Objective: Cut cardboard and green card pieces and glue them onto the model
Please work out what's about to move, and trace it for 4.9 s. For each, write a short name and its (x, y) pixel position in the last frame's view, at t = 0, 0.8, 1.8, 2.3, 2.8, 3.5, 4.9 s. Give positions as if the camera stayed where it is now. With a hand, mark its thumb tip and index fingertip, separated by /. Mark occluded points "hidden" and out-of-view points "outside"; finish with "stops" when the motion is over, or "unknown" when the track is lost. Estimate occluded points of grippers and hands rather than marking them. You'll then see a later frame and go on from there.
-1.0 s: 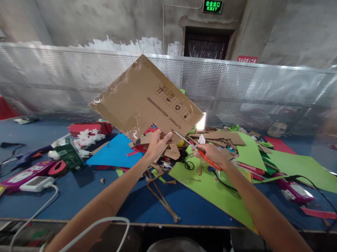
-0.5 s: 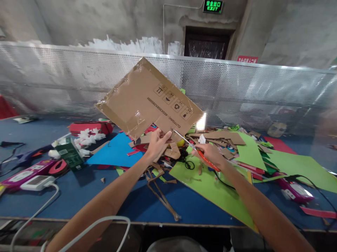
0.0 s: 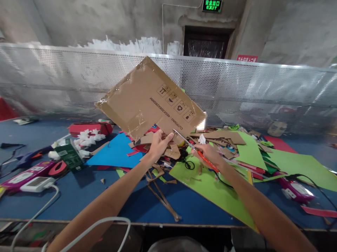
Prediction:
large printed cardboard sheet: (151, 102) (153, 103) (151, 102) (153, 103) (156, 105) stops
right hand: (190, 151)/(197, 156) (189, 151)/(195, 156) (187, 153)/(192, 156) (188, 153)/(194, 157) (187, 152)/(192, 156) (187, 155)/(189, 148) (185, 153)/(187, 148)

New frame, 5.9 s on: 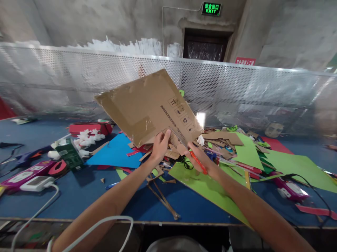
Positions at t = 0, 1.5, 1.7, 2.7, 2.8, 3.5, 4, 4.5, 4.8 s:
large printed cardboard sheet: (152, 110) hidden (143, 134) (160, 116) (165, 119) (243, 131) (244, 143) stops
orange-handled scissors: (191, 152) hidden hidden hidden hidden (235, 157) stops
cardboard strip: hidden hidden hidden (165, 149) (162, 154) (163, 154) (161, 146) (180, 140) (181, 141)
right hand: (184, 150)/(187, 152) (208, 135)/(207, 122) (185, 130)/(178, 122) (194, 131)/(188, 126) (199, 128)/(194, 125) (273, 135)/(277, 133) (221, 138)/(221, 134) (188, 139)/(189, 141) (191, 141)/(190, 140)

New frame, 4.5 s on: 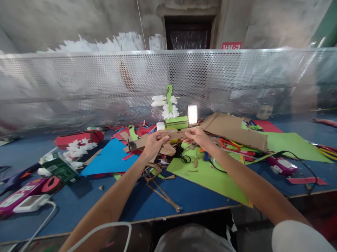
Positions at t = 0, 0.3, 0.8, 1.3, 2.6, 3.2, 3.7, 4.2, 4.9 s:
cardboard strip: (174, 136) (175, 137) (177, 134) (177, 132) (180, 138) (180, 140) (178, 137) (180, 136) (181, 139)
left hand: (170, 136)/(169, 134) (175, 139)/(174, 137) (170, 137)/(172, 129) (164, 144)/(168, 144) (175, 144)/(178, 133) (175, 145)/(178, 134) (172, 140)/(172, 134) (159, 148)/(158, 140) (175, 144)/(180, 138)
right hand: (182, 133)/(183, 135) (184, 136)/(184, 135) (187, 133)/(187, 133) (191, 132)/(192, 130) (186, 139)/(187, 132) (184, 137)/(187, 136) (187, 134)/(190, 132) (189, 132)/(192, 131) (187, 134)/(186, 134)

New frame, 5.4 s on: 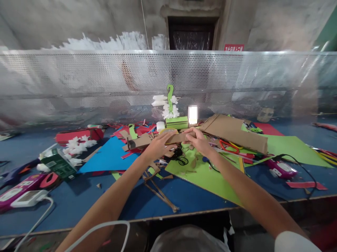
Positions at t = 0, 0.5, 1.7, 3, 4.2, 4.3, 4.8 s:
cardboard strip: (178, 138) (178, 137) (183, 135) (188, 137) (186, 141) stops
bunch of cardboard strips: hidden hidden hidden (159, 141) (183, 143) stops
left hand: (176, 144)/(177, 131) (174, 142)/(175, 133) (178, 147)/(178, 141) (164, 146)/(167, 139) (183, 151)/(186, 136) (184, 151)/(187, 136) (185, 156)/(187, 136)
right hand: (184, 135)/(185, 134) (186, 134)/(188, 133) (184, 138)/(184, 128) (188, 132)/(190, 127) (184, 136)/(183, 124) stops

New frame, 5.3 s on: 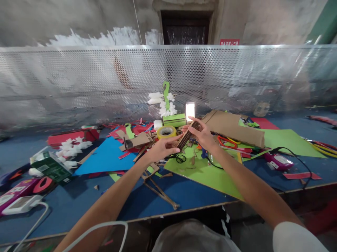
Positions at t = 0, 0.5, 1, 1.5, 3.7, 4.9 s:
cardboard strip: (186, 137) (185, 138) (185, 135) (182, 140) (189, 161) (182, 169)
bunch of cardboard strips: (184, 138) (183, 140) (183, 137) (180, 142) (194, 160) (191, 163)
cardboard model with curved green card piece: (134, 140) (134, 140) (134, 140) (134, 140) (141, 139) (142, 137)
left hand: (182, 151)/(183, 135) (179, 154)/(181, 138) (181, 147)/(182, 134) (175, 141)/(177, 133) (137, 132)/(134, 136) unknown
right hand: (189, 128)/(188, 117) (187, 130)/(186, 119) (185, 129)/(186, 117) (183, 130)/(182, 122) (176, 151)/(176, 147) (183, 132)/(184, 131)

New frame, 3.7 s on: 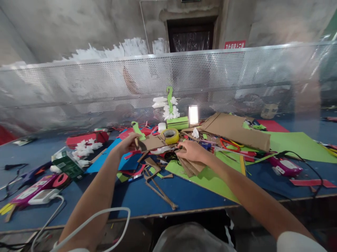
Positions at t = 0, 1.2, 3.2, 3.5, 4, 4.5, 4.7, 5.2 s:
cardboard strip: (190, 163) (183, 171) stops
cardboard model with curved green card piece: (145, 141) (144, 139) (137, 138) (139, 142) stops
blue hot glue gun: hidden (207, 155) (203, 128) (204, 129) (201, 131) (203, 129) stops
right hand: (177, 153)/(178, 149) (184, 135)/(185, 134) (196, 129)/(196, 133) (197, 130)/(197, 131) (195, 131)/(196, 130) (197, 130)/(197, 131) stops

